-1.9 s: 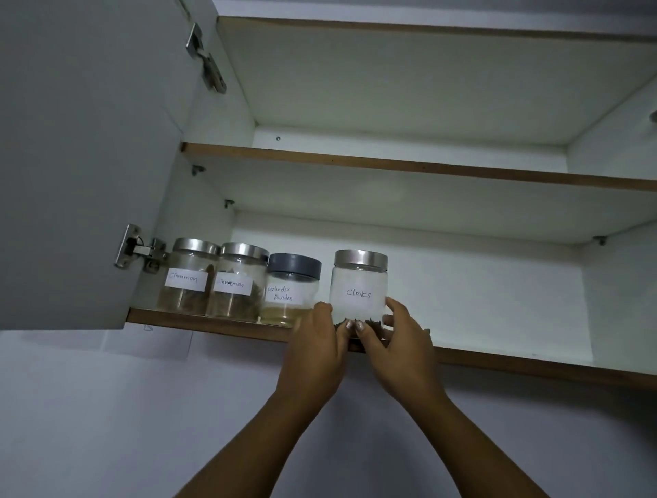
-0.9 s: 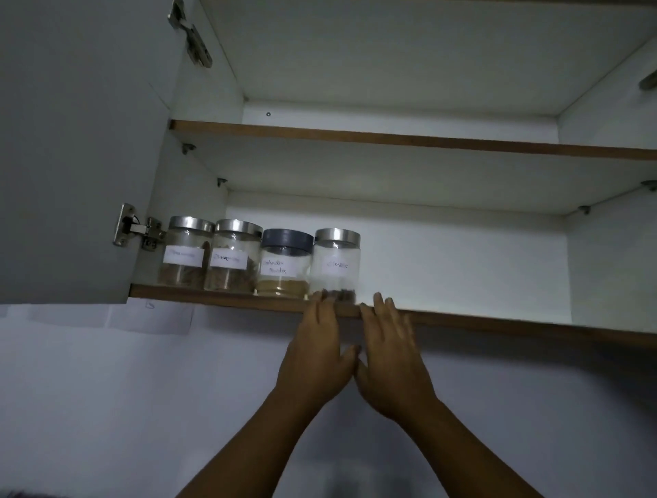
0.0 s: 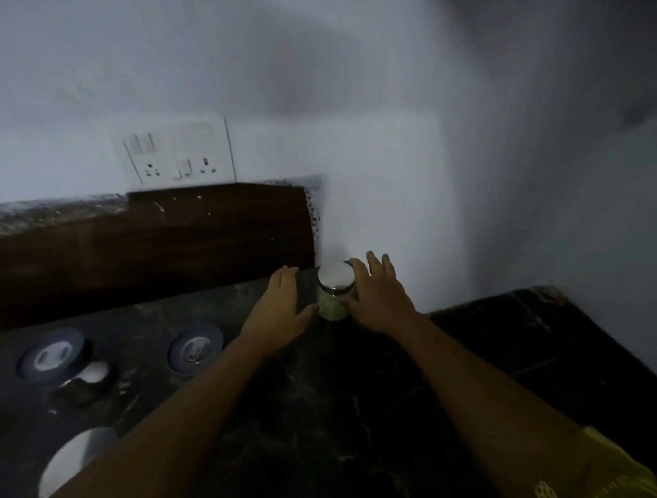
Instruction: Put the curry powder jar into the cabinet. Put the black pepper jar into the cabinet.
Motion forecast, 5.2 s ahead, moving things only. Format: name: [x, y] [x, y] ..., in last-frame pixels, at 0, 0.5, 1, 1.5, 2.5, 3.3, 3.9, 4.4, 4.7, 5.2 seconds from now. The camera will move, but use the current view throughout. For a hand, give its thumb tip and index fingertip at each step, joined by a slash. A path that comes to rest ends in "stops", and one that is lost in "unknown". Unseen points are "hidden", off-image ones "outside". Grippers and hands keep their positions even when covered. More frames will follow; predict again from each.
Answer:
fennel jar with steel lid: [335, 292] [336, 288] [336, 283] [276, 234] hidden hidden hidden hidden hidden hidden
left hand: [319, 304]/[295, 263] [342, 306]/[324, 268] [347, 305]/[321, 255] [321, 274]/[240, 186] unknown
right hand: [340, 297]/[352, 253] [327, 303]/[334, 263] [324, 284]/[339, 255] [245, 211]/[300, 174] unknown

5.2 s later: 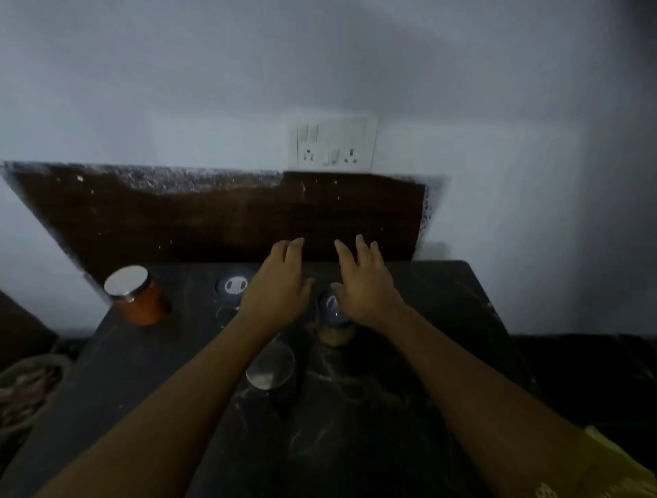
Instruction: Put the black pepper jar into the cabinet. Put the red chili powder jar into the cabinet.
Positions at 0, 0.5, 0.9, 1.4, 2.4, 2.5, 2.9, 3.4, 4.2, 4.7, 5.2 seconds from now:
garam masala jar with grey lid: [334, 319] [337, 312] [344, 301] [368, 231] [414, 100] [434, 77] hidden hidden hidden outside outside
left hand: [314, 277]/[301, 232] [333, 324]/[322, 290] [347, 318]/[334, 277] [402, 269]/[333, 188] [426, 114]/[362, 111] [385, 110]/[355, 119] [340, 97]/[350, 66] unknown
right hand: [332, 282]/[338, 237] [333, 332]/[344, 285] [336, 316]/[345, 277] [361, 232]/[394, 187] [435, 213]/[509, 69] [445, 217]/[464, 95] [379, 277]/outside unknown

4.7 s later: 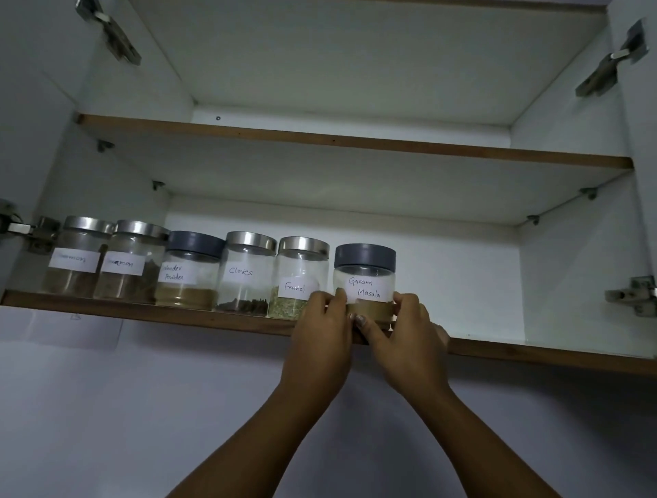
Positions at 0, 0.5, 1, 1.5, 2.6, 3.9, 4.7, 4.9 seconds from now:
black pepper jar with steel lid: hidden hidden hidden hidden hidden outside [441, 295] [432, 291]
left hand: [348, 307]/[342, 281] [343, 331]/[347, 303] outside/[233, 488] unknown
right hand: [358, 311]/[389, 299] [350, 328]/[384, 296] outside/[275, 482] unknown

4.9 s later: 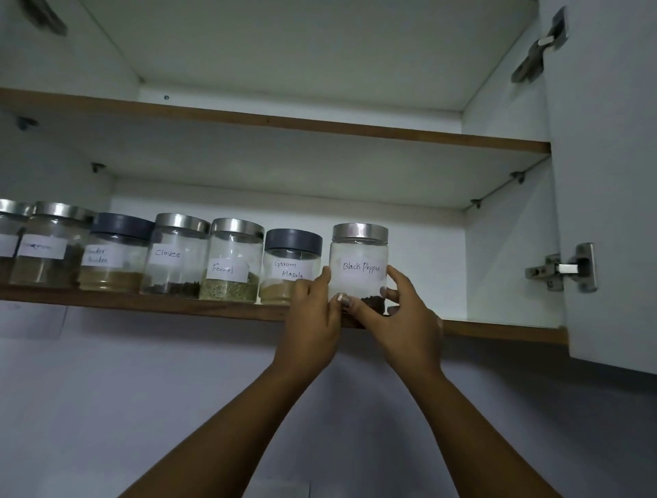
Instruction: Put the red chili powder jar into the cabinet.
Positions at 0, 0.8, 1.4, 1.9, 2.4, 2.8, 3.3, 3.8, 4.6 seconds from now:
black pepper jar with grey lid and spoon inside: outside outside outside outside outside outside outside outside [409, 339]
left hand: [337, 291]/[331, 260] [322, 367]/[326, 312] outside outside outside outside outside outside [389, 373]/[374, 313]
right hand: [347, 297]/[384, 261] [322, 351]/[358, 298] outside outside outside outside outside outside [418, 386]/[450, 333]

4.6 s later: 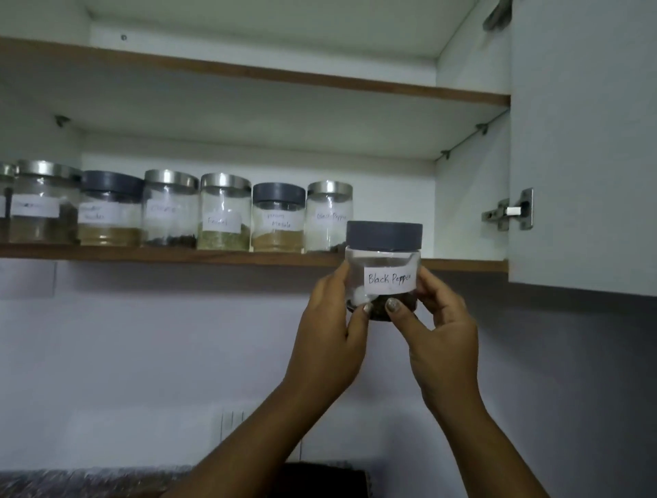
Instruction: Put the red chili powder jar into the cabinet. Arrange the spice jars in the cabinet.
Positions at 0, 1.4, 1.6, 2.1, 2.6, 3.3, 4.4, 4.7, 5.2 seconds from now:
black pepper jar with grey lid and spoon inside: [382, 270] [377, 226] stops
red chili powder jar with steel lid: outside outside outside outside outside outside outside [187, 493] [340, 352]
left hand: [367, 298]/[354, 253] [365, 288]/[361, 250] [330, 308]/[317, 271] outside outside outside outside outside/[176, 458] [335, 378]/[322, 326]
right hand: [389, 306]/[414, 266] [371, 262]/[401, 232] [330, 305]/[331, 282] outside outside outside outside outside/[214, 449] [341, 395]/[375, 341]

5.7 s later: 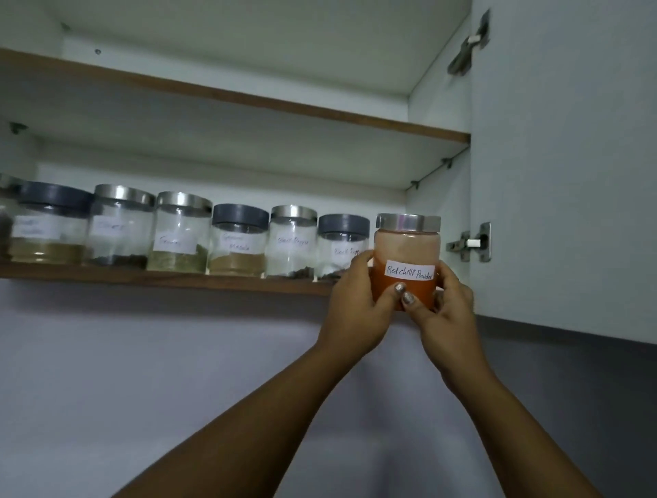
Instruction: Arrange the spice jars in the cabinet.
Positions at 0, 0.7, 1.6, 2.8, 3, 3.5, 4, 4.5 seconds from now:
red chili powder jar with steel lid: [406, 263] [401, 253] [390, 253] hidden hidden hidden hidden hidden
cinnamon jar with steel lid: [7, 216] [7, 216] [7, 216] [7, 216] [7, 216] outside [39, 224] [62, 230]
left hand: [400, 279]/[385, 249] [399, 274]/[390, 259] [379, 328]/[390, 279] outside outside outside outside outside
right hand: [399, 287]/[423, 255] [401, 270]/[415, 256] [387, 285]/[411, 270] outside/[1, 251] outside outside outside [0, 231]/[27, 181]

